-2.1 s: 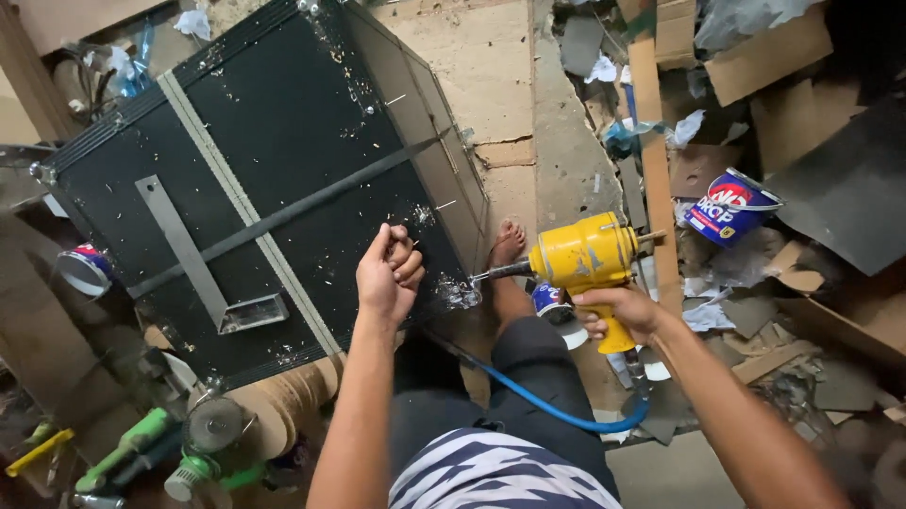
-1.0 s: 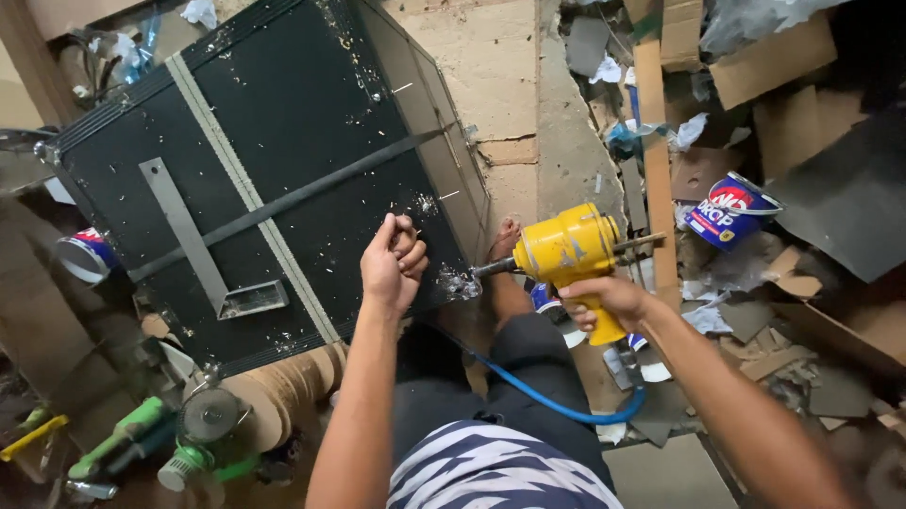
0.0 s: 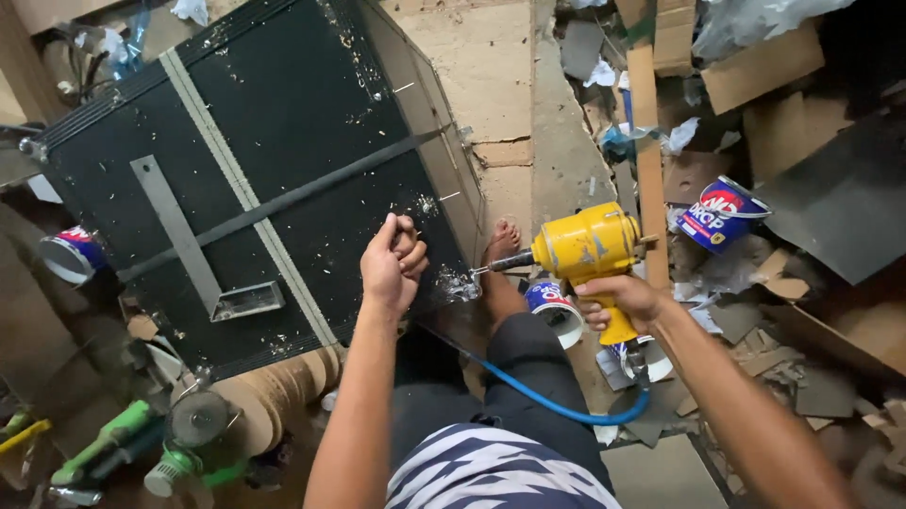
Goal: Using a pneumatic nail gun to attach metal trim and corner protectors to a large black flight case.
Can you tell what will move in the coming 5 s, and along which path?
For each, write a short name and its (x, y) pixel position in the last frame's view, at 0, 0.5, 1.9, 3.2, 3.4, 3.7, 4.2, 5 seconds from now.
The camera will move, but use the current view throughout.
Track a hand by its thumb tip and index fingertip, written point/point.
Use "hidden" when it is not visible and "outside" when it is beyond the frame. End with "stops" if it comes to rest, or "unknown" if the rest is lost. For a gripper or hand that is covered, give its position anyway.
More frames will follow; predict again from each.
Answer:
yellow pneumatic rivet gun: (586, 247) (567, 247) (566, 245) (579, 356) (570, 357) (517, 393) (303, 414) (441, 427)
bunch of thin metal rivet pins: hidden hidden hidden (471, 263) (463, 263) (425, 281) hidden hidden
left hand: (392, 215)/(411, 227) (394, 215)/(412, 227) (395, 217)/(413, 230) (464, 231)/(479, 241) (454, 232)/(469, 242) (417, 248)/(431, 260) (358, 247)/(368, 265) (259, 393)/(285, 400)
right hand: (574, 290)/(580, 296) (560, 292)/(572, 296) (562, 299)/(574, 301) (544, 407)/(564, 346) (529, 409)/(562, 350) (481, 439)/(502, 403) (339, 432)/(312, 442) (450, 466)/(410, 455)

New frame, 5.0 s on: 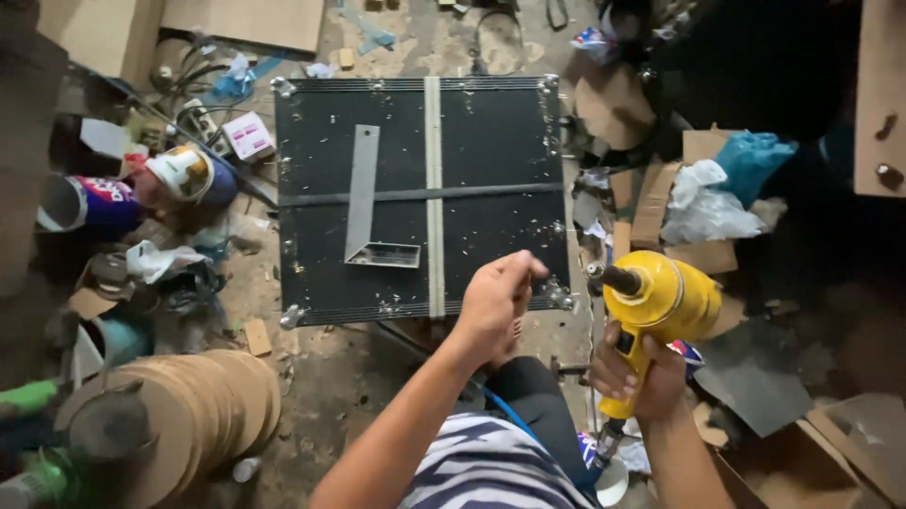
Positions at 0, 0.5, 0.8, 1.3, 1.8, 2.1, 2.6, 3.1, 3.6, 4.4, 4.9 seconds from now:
yellow pneumatic rivet gun: (657, 301) (747, 271) (773, 253) (782, 249) (662, 278) (647, 303) (650, 306) (645, 299) (647, 300) (641, 286) (646, 285)
left hand: (527, 254)/(542, 265) (705, 258)/(719, 244) (752, 240)/(765, 237) (759, 258)/(766, 255) (533, 249)/(548, 261) (533, 232)/(542, 245) (528, 231)/(539, 231) (531, 242)/(543, 240) (506, 246)/(521, 252) (516, 251)/(528, 255) (520, 248)/(534, 251)
right hand: (650, 337)/(608, 336) (732, 316)/(688, 318) (757, 301)/(721, 304) (772, 296)/(730, 294) (658, 303)/(641, 299) (643, 330)/(624, 327) (641, 329)/(622, 324) (640, 323)/(620, 319) (643, 325)/(625, 325) (636, 316)/(634, 318) (637, 315)/(636, 316)

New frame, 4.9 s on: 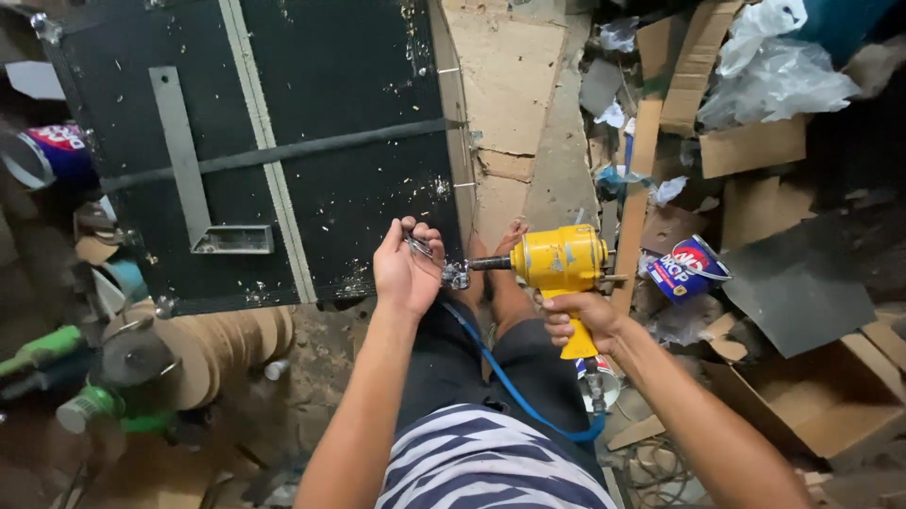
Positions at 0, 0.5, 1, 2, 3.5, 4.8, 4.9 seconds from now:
yellow pneumatic rivet gun: (561, 262) (596, 296) (561, 306) (564, 185) (579, 181) (557, 178) (552, 173)
bunch of thin metal rivet pins: (419, 245) (456, 222) (440, 213) hidden hidden hidden hidden
left hand: (394, 221)/(409, 225) (443, 195)/(456, 202) (431, 179)/(435, 193) (374, 220)/(380, 227) (467, 261)/(484, 265) (463, 258)/(480, 260) (462, 257)/(478, 260)
right hand: (540, 303)/(541, 303) (545, 332)/(559, 367) (507, 345)/(523, 342) (548, 228)/(538, 225) (564, 224)/(568, 224) (540, 225)/(547, 225) (536, 227)/(545, 225)

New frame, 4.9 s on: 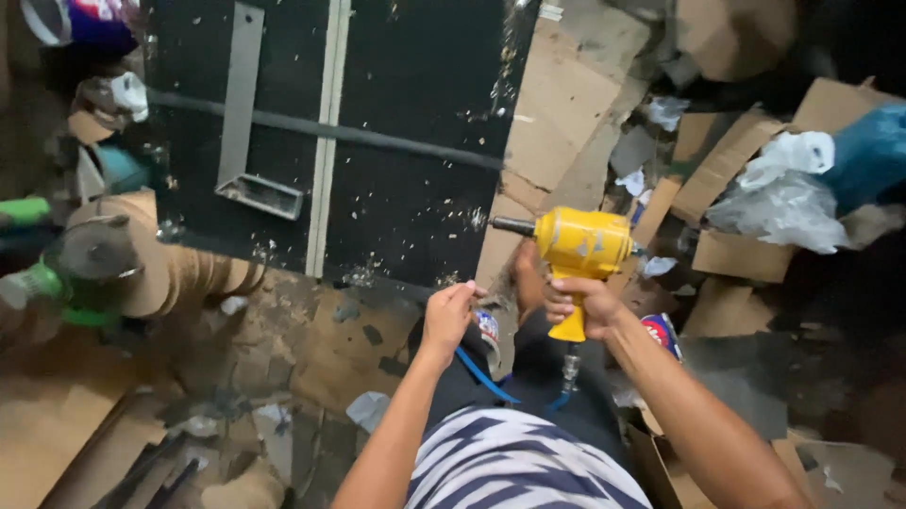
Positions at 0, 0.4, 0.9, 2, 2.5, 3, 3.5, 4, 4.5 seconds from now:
yellow pneumatic rivet gun: (583, 245) (584, 255) (583, 250) (588, 249) (674, 281) (598, 364) (537, 287) (489, 271) (493, 277)
bunch of thin metal rivet pins: hidden hidden hidden hidden (474, 291) (484, 252) (460, 245) (438, 239) (417, 233)
left hand: (477, 288)/(490, 295) (477, 292)/(492, 301) (476, 295)/(490, 303) (476, 290)/(489, 299) (472, 254)/(484, 269) (473, 210)/(479, 222) (402, 213)/(402, 234) (394, 213)/(391, 232) (409, 204)/(415, 215)
right hand: (553, 287)/(560, 287) (552, 290)/(564, 291) (554, 287)/(562, 287) (556, 285)/(572, 290) (616, 324)/(630, 335) (546, 397)/(582, 366) (495, 333)/(531, 309) (470, 308)/(501, 294) (454, 319)/(484, 288)

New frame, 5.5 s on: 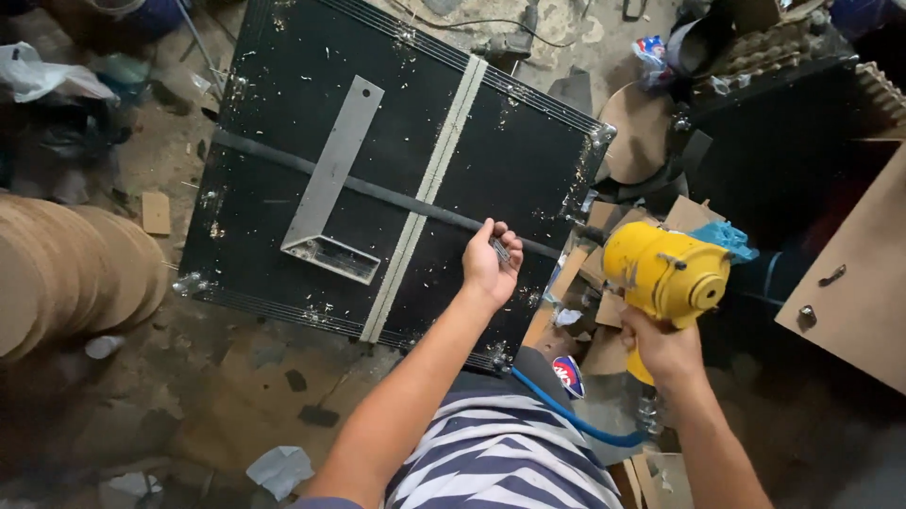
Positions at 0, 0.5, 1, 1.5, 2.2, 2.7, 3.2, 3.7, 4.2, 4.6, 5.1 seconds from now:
yellow pneumatic rivet gun: (662, 274) (651, 257) (629, 246) (628, 244) (660, 307) (701, 252) (662, 259) (638, 262) (657, 264) (646, 258) (655, 259)
bunch of thin metal rivet pins: (501, 252) (496, 249) (498, 251) (502, 251) (543, 239) hidden hidden hidden hidden hidden hidden
left hand: (489, 219)/(503, 229) (486, 217)/(499, 228) (488, 219)/(503, 230) (494, 217)/(509, 229) (533, 210)/(551, 216) (524, 238)/(535, 264) (540, 257)/(555, 258) (532, 275)/(545, 272) (519, 289)/(528, 283) stops
right hand: (621, 307)/(617, 314) (611, 283)/(612, 290) (602, 276)/(603, 280) (595, 280)/(602, 277) (618, 344)/(623, 330) (672, 280)/(675, 287) (644, 282)/(649, 293) (621, 288)/(618, 291) (638, 288)/(634, 289) (629, 288)/(615, 280) (638, 286)/(632, 285)

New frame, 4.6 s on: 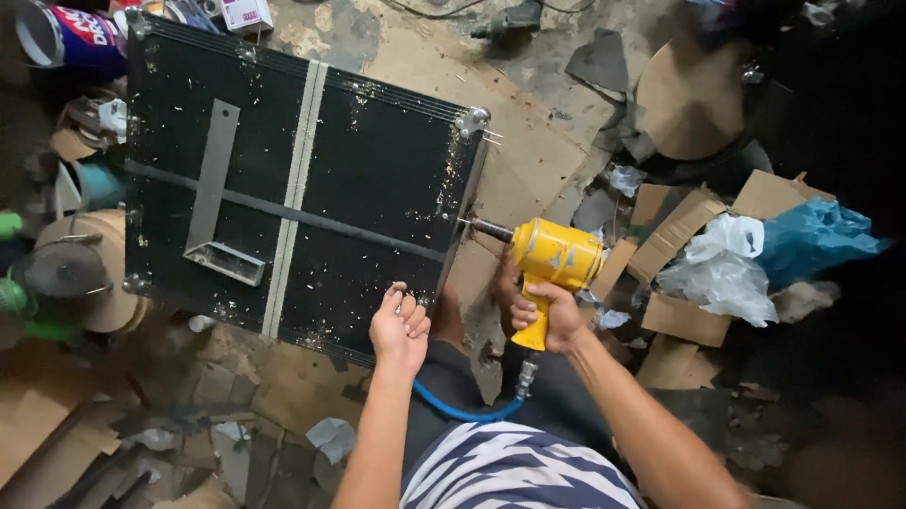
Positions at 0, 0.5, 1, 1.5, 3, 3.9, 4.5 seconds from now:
yellow pneumatic rivet gun: (556, 257) (559, 259) (541, 251) (570, 259) (601, 172) (579, 160) (582, 236)
left hand: (401, 292)/(403, 286) (400, 294)/(405, 288) (400, 294)/(407, 286) (407, 266)/(419, 266) (403, 206)/(416, 224) (401, 202)/(414, 227) (481, 117)/(490, 124)
right hand: (529, 292)/(520, 282) (534, 290)/(531, 289) (515, 284)/(508, 278) (527, 296)/(534, 305) (570, 205)/(561, 205) (552, 194)/(547, 193) (542, 265)/(539, 260)

